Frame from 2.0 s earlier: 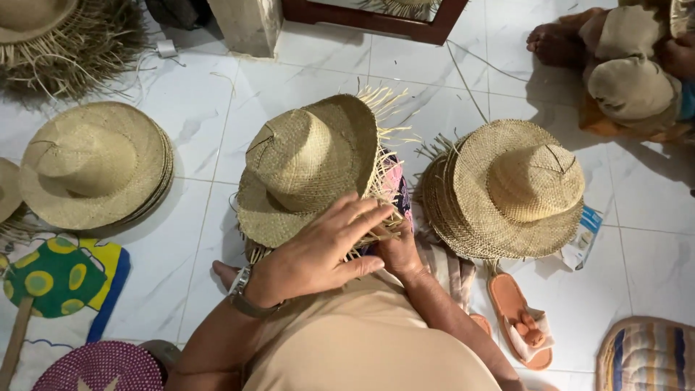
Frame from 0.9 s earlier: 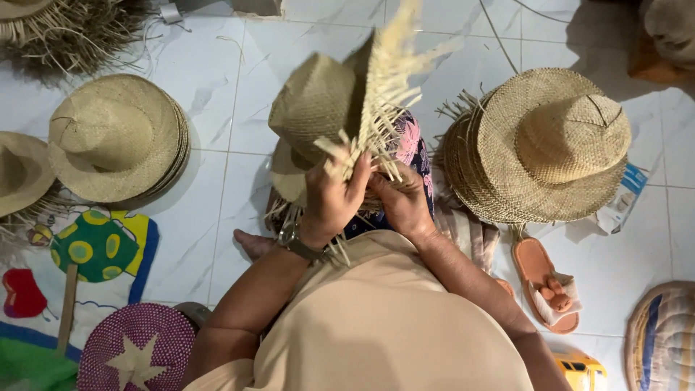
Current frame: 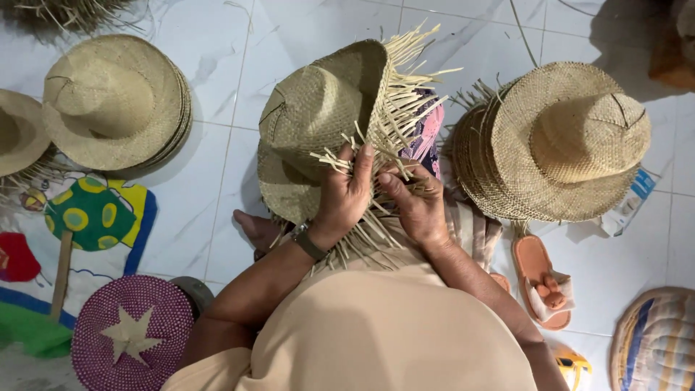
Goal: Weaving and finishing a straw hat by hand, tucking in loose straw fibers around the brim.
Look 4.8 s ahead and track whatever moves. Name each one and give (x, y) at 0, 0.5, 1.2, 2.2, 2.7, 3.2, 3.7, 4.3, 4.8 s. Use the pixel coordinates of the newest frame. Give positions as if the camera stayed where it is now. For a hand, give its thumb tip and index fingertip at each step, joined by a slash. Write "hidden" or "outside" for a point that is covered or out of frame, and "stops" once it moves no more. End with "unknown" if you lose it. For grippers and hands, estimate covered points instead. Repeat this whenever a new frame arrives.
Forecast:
left hand: (368, 150)/(374, 159) (387, 157)/(390, 157) (381, 149)/(382, 163) (391, 157)/(389, 175) (392, 164)/(377, 152) (380, 140)/(382, 133) (392, 147)/(392, 140) (394, 146)/(393, 149) (393, 147)/(392, 138)
right hand: (379, 177)/(384, 174) (403, 159)/(403, 159) (385, 181)/(391, 174) (401, 162)/(403, 155) (385, 173)/(383, 165) (388, 173)/(390, 169) (403, 157)/(403, 160) (397, 171)/(396, 172) (404, 156)/(403, 160)

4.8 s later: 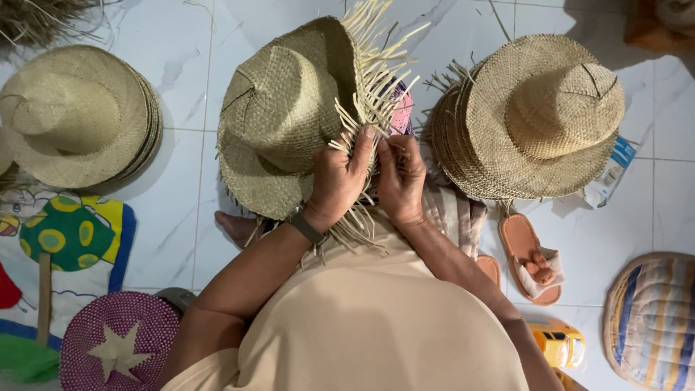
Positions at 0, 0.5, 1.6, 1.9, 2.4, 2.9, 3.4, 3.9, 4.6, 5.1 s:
straw hat with loose fringe: (291, 115) (291, 116) (296, 121) (303, 117) (304, 115) (303, 121) (298, 122) (297, 123) (297, 126) (308, 119)
left hand: (368, 134)/(367, 125) (364, 131)/(366, 135) (372, 137)/(372, 151) (371, 142)/(372, 159) (366, 144)/(370, 160) (372, 141)/(376, 152) (370, 138)/(367, 157) (374, 140)/(370, 157) (356, 138)/(353, 166) (372, 131)/(369, 132)
right hand: (382, 142)/(382, 146) (384, 154)/(386, 154) (384, 147)/(387, 147) (380, 157)/(383, 159) (372, 164)/(372, 159) (382, 148)/(380, 145) (380, 142)/(382, 146) (382, 143)/(384, 149) (381, 148)/(378, 150) (371, 161)/(370, 157)

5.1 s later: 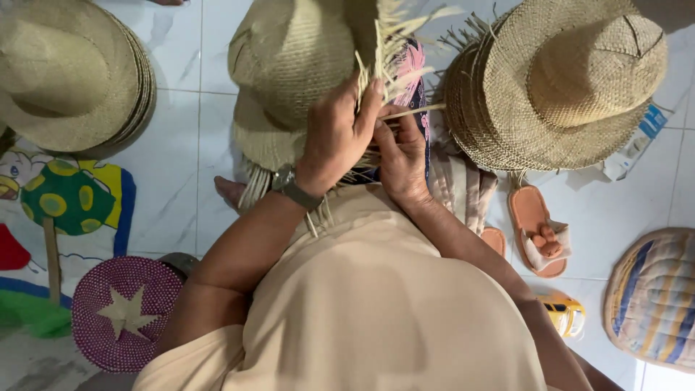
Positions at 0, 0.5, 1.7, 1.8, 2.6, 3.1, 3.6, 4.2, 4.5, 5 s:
straw hat with loose fringe: (306, 74) (305, 71) (325, 56) (325, 55) (320, 61) (320, 54) (314, 62) (330, 59) (339, 43) (306, 63)
left hand: (378, 87)/(374, 89) (359, 94)/(355, 136) (393, 106)/(380, 135) (400, 108)/(387, 131) (379, 96)/(383, 124) (383, 88)/(382, 126) (390, 94)/(392, 115) (399, 128)/(388, 84) (409, 100)/(394, 107) (374, 87)/(373, 105)
right hand: (375, 123)/(374, 119) (384, 140)/(385, 135) (409, 144)/(409, 139) (410, 147)/(408, 144) (409, 113)/(409, 116) (400, 119)/(400, 117) (416, 106)/(415, 107) (384, 127)/(386, 119) (384, 125)/(382, 118) (381, 140)/(383, 136)

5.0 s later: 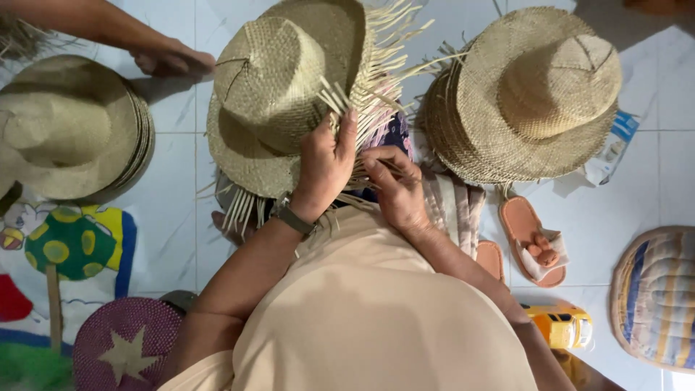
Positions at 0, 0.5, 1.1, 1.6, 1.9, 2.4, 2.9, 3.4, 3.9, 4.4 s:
straw hat with loose fringe: (288, 96) (285, 97) (280, 98) (283, 91) (280, 91) (282, 93) (283, 89) (293, 84) (319, 83) (317, 81)
left hand: (351, 112)/(353, 129) (362, 111)/(362, 131) (348, 110)/(354, 128) (362, 115)/(363, 127) (358, 115)/(362, 127) (351, 115)/(358, 128) (359, 115)/(363, 135) (349, 100)/(341, 92) (142, 51)/(111, 9) (177, 16)/outside
right hand: (365, 159)/(367, 156) (377, 140)/(375, 141) (373, 148)/(371, 144) (381, 135)/(381, 134) (380, 131)/(378, 135) (377, 143)/(377, 139) (383, 132)/(385, 133) (387, 135)/(387, 132) (403, 138)/(411, 127) (405, 138)/(417, 124)

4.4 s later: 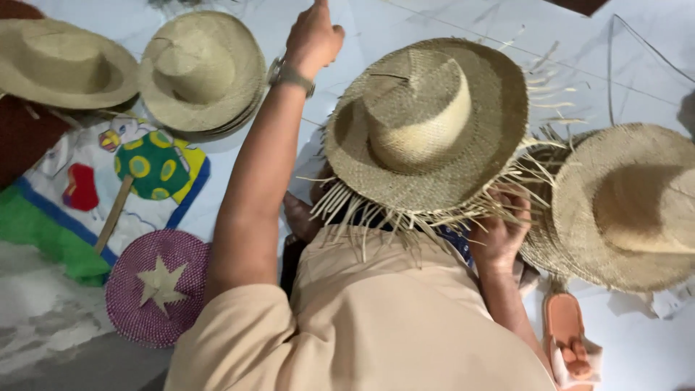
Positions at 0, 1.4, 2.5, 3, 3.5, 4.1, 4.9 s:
straw hat with loose fringe: (426, 125) (424, 126) (412, 129) (413, 128) (404, 132) (411, 129) (419, 137)
left hand: (332, 35)/(330, 7) (473, 167)/(462, 180) (471, 179)/(470, 179) (469, 175)/(465, 176) (464, 176)/(466, 181) (471, 173)/(468, 184) (458, 187)/(453, 190)
right hand: (487, 201)/(505, 193) (453, 199)/(452, 196) (474, 197)/(476, 196) (469, 196)/(469, 195) (472, 188)/(470, 191) (466, 197)/(467, 195) (455, 203)/(456, 200)

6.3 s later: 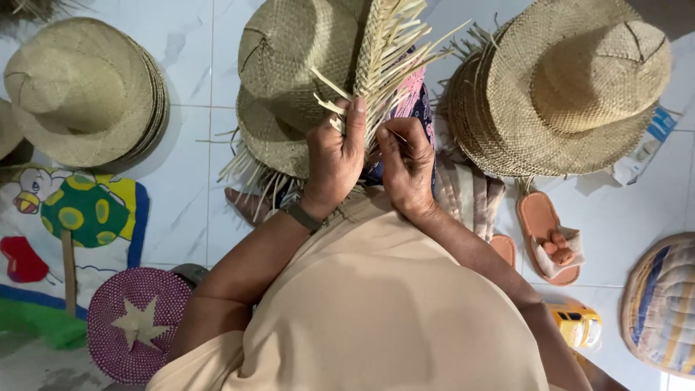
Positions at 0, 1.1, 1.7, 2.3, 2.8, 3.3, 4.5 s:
straw hat with loose fringe: (306, 76) (330, 73) (324, 73) (316, 78) (323, 78) (317, 76) (323, 76)
left hand: (358, 102)/(368, 129) (379, 136)/(375, 103) (364, 105)/(367, 121) (395, 114)/(392, 112) (396, 96)/(382, 95) (382, 90)/(374, 108) (393, 95)/(391, 123)
right hand: (384, 130)/(380, 130) (390, 123)/(389, 120) (383, 132)/(381, 129) (406, 113)/(400, 115) (387, 124)/(385, 129) (387, 135)/(391, 130) (404, 136)/(401, 132)

